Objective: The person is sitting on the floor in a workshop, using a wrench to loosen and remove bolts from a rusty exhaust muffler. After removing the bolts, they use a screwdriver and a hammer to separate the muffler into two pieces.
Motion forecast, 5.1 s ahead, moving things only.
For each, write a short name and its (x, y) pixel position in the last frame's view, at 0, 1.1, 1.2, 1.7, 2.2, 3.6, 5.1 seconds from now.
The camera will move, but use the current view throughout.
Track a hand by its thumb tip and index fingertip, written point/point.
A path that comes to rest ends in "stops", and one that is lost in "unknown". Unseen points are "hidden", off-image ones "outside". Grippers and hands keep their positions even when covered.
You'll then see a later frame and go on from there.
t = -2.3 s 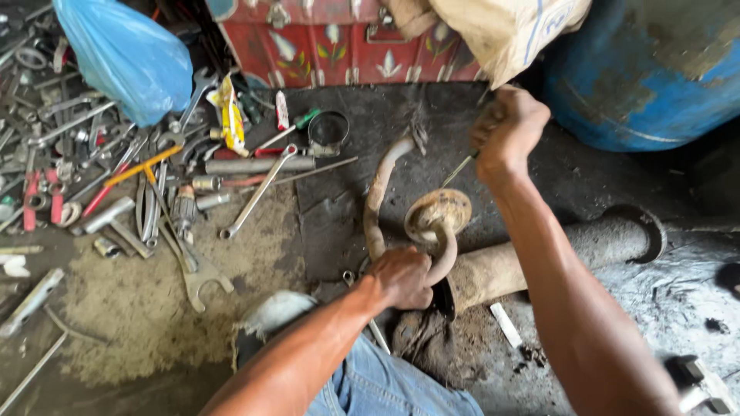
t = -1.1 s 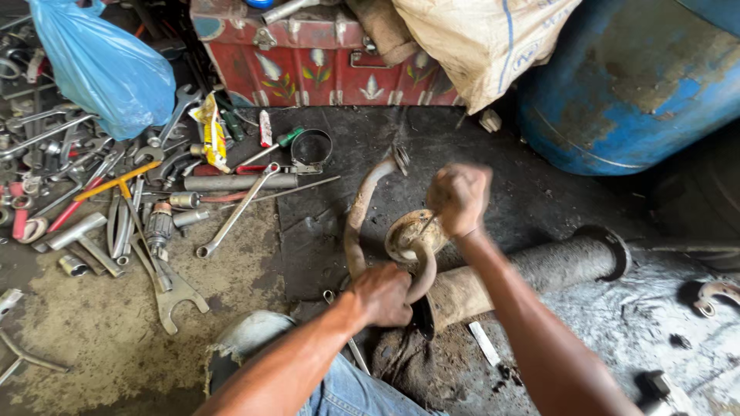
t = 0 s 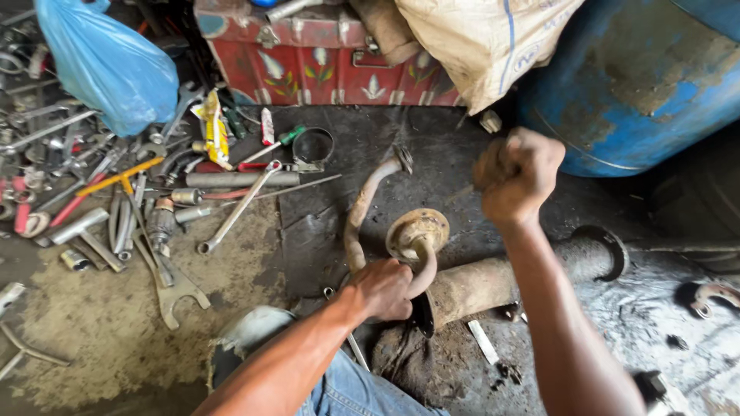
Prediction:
rusty curved exhaust pipe with round flange: (413, 244) (472, 263) (473, 263) (465, 264) stops
green-handled screwdriver: (474, 186) (647, 283) (664, 275) (558, 243) (595, 230) (539, 262) (523, 266)
left hand: (395, 300)/(386, 297) (429, 282)/(427, 274) (434, 279)/(432, 271) (431, 273)/(425, 270) (429, 272)/(422, 269) (443, 264)/(448, 248) (435, 273)/(430, 270)
right hand: (525, 148)/(514, 184) (625, 233)/(597, 257) (639, 200)/(604, 224) (568, 180)/(538, 215) (659, 181)/(603, 222) (555, 210)/(537, 229) (572, 208)/(562, 232)

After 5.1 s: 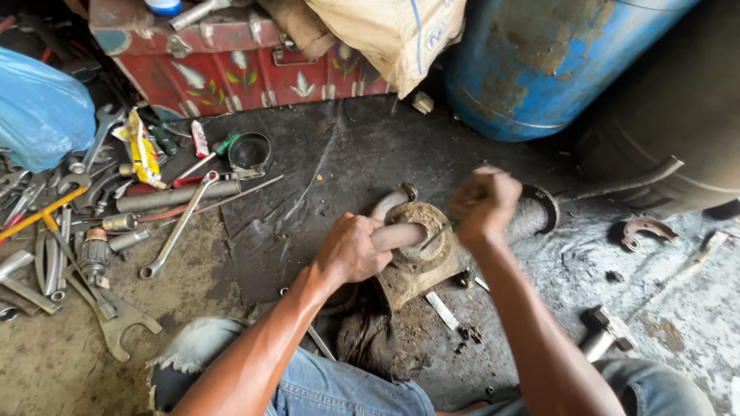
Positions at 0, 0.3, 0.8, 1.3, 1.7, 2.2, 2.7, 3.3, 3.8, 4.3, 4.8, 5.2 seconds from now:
rusty curved exhaust pipe with round flange: (406, 233) (405, 232) (403, 234) (405, 234) (410, 234) (410, 235) (408, 233) (409, 227) (408, 232) (423, 234) stops
green-handled screwdriver: (445, 224) (464, 213) (489, 208) (503, 191) (472, 201) (459, 200) (499, 291) (467, 342) stops
hammer with metal handle: (605, 339) (605, 339) (605, 339) (605, 339) (605, 339) (605, 339) (605, 339) (605, 339) (556, 323) (627, 258) (556, 261) (562, 261)
left hand: (381, 249)/(378, 248) (379, 251)/(378, 245) (377, 249)/(375, 247) (377, 249)/(375, 248) (384, 250)/(381, 247) (386, 248)/(383, 242) (378, 250)/(376, 242) (380, 248)/(379, 241) (376, 251)/(376, 241) (384, 243)/(388, 241) (398, 233)/(401, 236) (382, 236)/(384, 235)
right hand: (494, 167)/(488, 191) (524, 176)/(522, 199) (587, 186)/(564, 206) (589, 167)/(568, 190) (516, 161)/(505, 185) (499, 170)/(494, 189) (505, 235)/(492, 253) (566, 297)/(573, 305) (536, 306)/(542, 309) (587, 251)/(587, 230) (479, 238)/(483, 227) (485, 242)/(489, 228)

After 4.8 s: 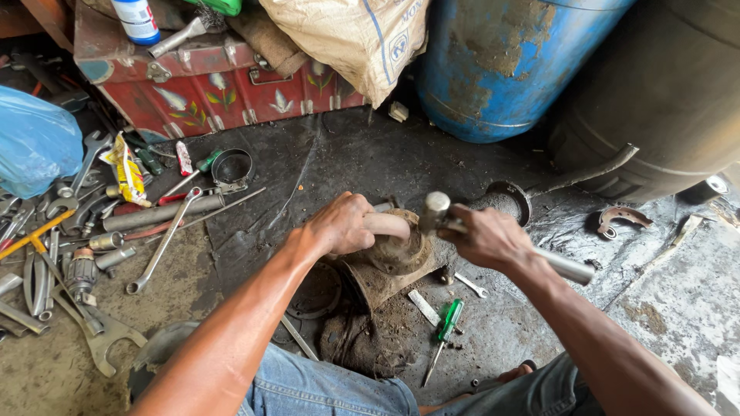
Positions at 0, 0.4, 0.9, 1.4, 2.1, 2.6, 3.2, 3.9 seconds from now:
rusty curved exhaust pipe with round flange: (391, 230) (391, 228) (387, 226) (382, 226) (387, 233) (386, 234) (392, 242) (371, 167)
hammer with metal handle: (480, 235) (486, 235) (458, 233) (458, 214) (449, 186) (440, 210) (427, 217) (594, 301)
left hand: (368, 230)/(373, 233) (354, 234)/(358, 233) (352, 235)/(354, 233) (343, 235)/(349, 230) (349, 240)/(352, 237) (354, 240)/(357, 242) (362, 243)/(378, 242) (336, 174)/(341, 161)
right hand: (448, 230)/(453, 220) (454, 234)/(459, 221) (443, 243)/(450, 234) (435, 213)/(436, 199) (443, 195)/(442, 182) (428, 216)/(421, 204) (412, 213)/(403, 204) (556, 287)/(551, 276)

